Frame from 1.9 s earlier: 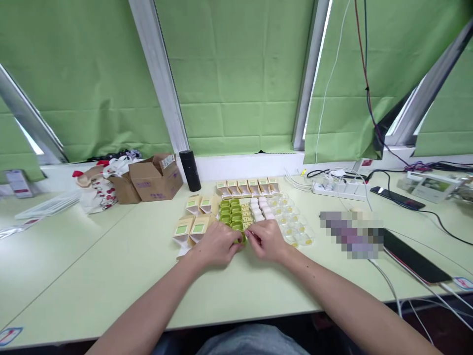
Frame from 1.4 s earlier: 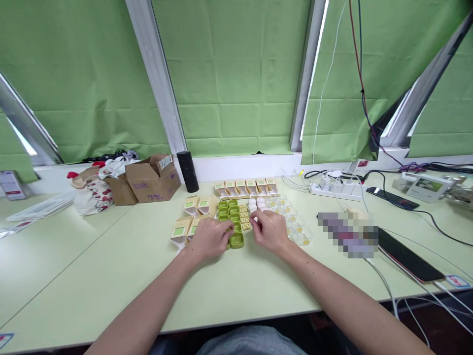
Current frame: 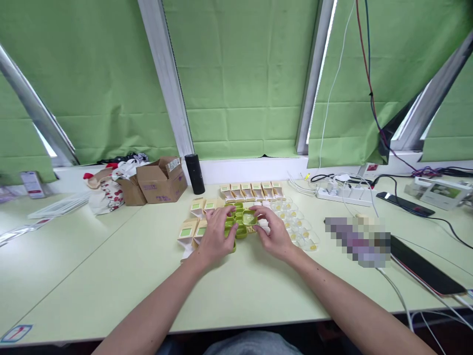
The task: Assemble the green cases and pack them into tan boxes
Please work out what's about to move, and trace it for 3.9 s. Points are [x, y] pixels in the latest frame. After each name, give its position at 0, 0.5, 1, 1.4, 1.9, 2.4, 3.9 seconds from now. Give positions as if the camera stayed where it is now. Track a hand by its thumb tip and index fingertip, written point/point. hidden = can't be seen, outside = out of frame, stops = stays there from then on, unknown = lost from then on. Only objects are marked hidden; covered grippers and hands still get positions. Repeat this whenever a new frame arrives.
left hand: [236, 224]/[236, 211] [241, 224]/[244, 202] [241, 220]/[247, 204] [244, 222]/[249, 207] [245, 221]/[243, 208] stops
right hand: [257, 226]/[253, 218] [256, 224]/[258, 206] [257, 215]/[260, 206] [258, 211]/[256, 209] [251, 223]/[253, 209] [253, 222]/[253, 211] [256, 214]/[255, 211]

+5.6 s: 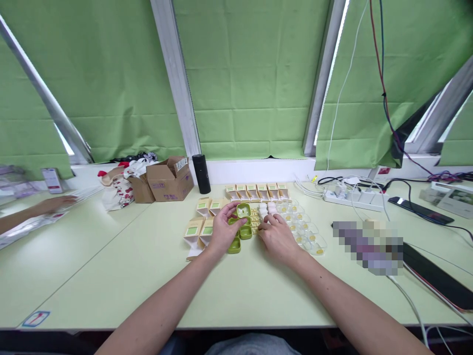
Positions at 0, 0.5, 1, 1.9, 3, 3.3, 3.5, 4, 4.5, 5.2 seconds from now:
green plastic case: [243, 210] [244, 210] [248, 214] [250, 215] [251, 223] [252, 224] [252, 225] [252, 225] [251, 218] [257, 220]
small pale yellow insert: hidden [256, 227] [262, 215] [263, 215] [257, 221] [257, 222] [257, 223] [255, 221] [254, 218] hidden
left hand: [247, 219]/[241, 203] [246, 220]/[242, 203] [247, 224]/[248, 208] [249, 224]/[248, 209] [252, 230]/[257, 213] [254, 231]/[258, 215] [254, 232]/[259, 215] [255, 231]/[260, 215] [251, 225]/[253, 208] [249, 220]/[250, 218]
right hand: [266, 237]/[261, 240] [264, 228]/[256, 231] [264, 213]/[262, 212] [264, 216]/[265, 212] [262, 222]/[256, 221] [263, 222]/[256, 222] [262, 223]/[256, 224] [261, 224]/[255, 225] [263, 227]/[255, 216] [261, 227]/[256, 211]

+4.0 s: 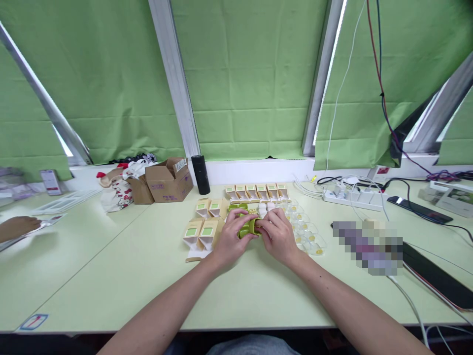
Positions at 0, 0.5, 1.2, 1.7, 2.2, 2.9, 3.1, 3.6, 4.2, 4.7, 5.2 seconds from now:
green plastic case: [251, 226] [250, 219] [256, 221] [255, 221] [255, 221] [256, 220] [256, 220] [258, 218] [257, 219] stops
left hand: [254, 232]/[258, 216] [250, 226]/[252, 209] [248, 221]/[249, 219] [250, 220]/[249, 223] [251, 219]/[248, 222] [251, 219]/[248, 221] [250, 219]/[247, 221] [244, 215]/[243, 219] [252, 227]/[252, 211] [248, 226]/[253, 212] [249, 225]/[252, 211]
right hand: [260, 225]/[254, 227] [262, 228]/[254, 217] [260, 228]/[255, 212] [260, 228]/[254, 214] [260, 227]/[255, 214] [260, 226]/[256, 212] [260, 226]/[256, 212] [261, 225]/[258, 211] [262, 227]/[255, 211] [260, 227]/[251, 221] [260, 227]/[249, 221]

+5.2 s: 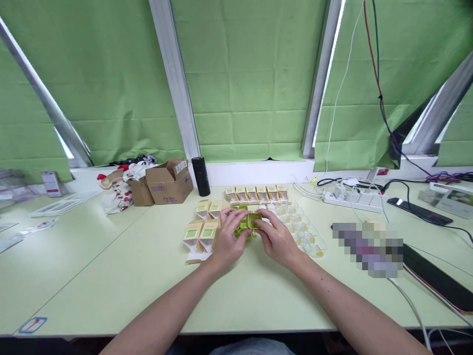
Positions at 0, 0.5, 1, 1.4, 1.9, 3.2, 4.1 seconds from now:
green plastic case: [253, 221] [254, 220] [254, 219] [254, 217] [254, 220] [246, 219] [242, 215]
small pale yellow insert: hidden hidden [254, 219] [254, 220] [255, 221] hidden [242, 215]
left hand: [249, 227]/[252, 213] [250, 226]/[252, 212] [252, 226]/[252, 211] [247, 223]/[250, 214] [248, 219]/[247, 218] [249, 227]/[245, 210] [250, 226]/[238, 211]
right hand: [260, 228]/[250, 222] [261, 228]/[250, 223] [260, 228]/[254, 218] [261, 223]/[259, 214] [258, 230]/[257, 214] [273, 220]/[270, 219] [272, 237]/[269, 233]

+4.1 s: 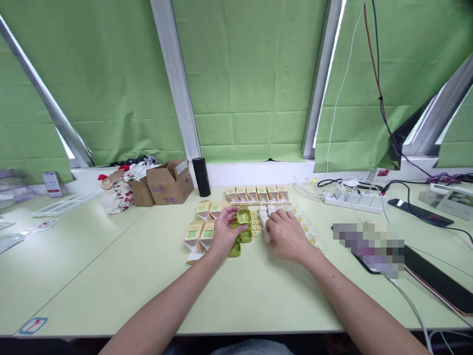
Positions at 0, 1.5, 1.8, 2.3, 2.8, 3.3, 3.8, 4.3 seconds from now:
green plastic case: [243, 216] [246, 217] [244, 218] [249, 221] [250, 223] [251, 225] [252, 225] [254, 221]
white rounded plastic piece: [268, 236] [265, 220] [263, 218] [260, 220] stops
left hand: [250, 226]/[239, 212] [248, 227]/[244, 211] [246, 226]/[244, 210] [249, 229]/[249, 213] [252, 232]/[252, 215] [253, 234]/[253, 217] [254, 232]/[255, 218] [256, 230]/[256, 211]
right hand: [273, 238]/[270, 233] [261, 224]/[264, 215] [262, 223]/[262, 212] [260, 221]/[259, 217] [259, 222]/[257, 222] [259, 221]/[257, 223] [258, 224]/[254, 215] [259, 221]/[260, 217]

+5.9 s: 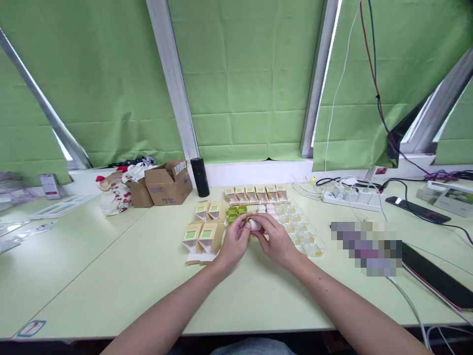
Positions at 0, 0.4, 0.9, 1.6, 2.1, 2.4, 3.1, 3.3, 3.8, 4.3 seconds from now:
green plastic case: [248, 225] [247, 225] [247, 226] [253, 220] [253, 221] [253, 223] [248, 219] [247, 217] [239, 217] [239, 216]
white rounded plastic piece: [254, 225] [252, 225] [252, 225] [255, 220] [255, 220] [254, 221] [254, 222] [251, 221] [244, 214] [244, 214]
clear plastic cover: hidden hidden hidden hidden hidden hidden hidden hidden [302, 244] [273, 249]
left hand: [253, 221]/[254, 215] [259, 225]/[257, 215] [258, 224]/[256, 215] [258, 227]/[252, 210] [247, 226]/[254, 211] [249, 228]/[256, 213] [253, 222]/[251, 214] [250, 219]/[250, 220] [241, 212]/[243, 215] [240, 212]/[242, 216]
right hand: [255, 229]/[248, 219] [257, 231]/[247, 219] [257, 230]/[248, 220] [258, 228]/[257, 213] [261, 216]/[258, 213] [262, 215]/[258, 223] [263, 216]/[258, 228] [260, 217]/[259, 226] [300, 241]/[294, 240] [281, 255]/[277, 260]

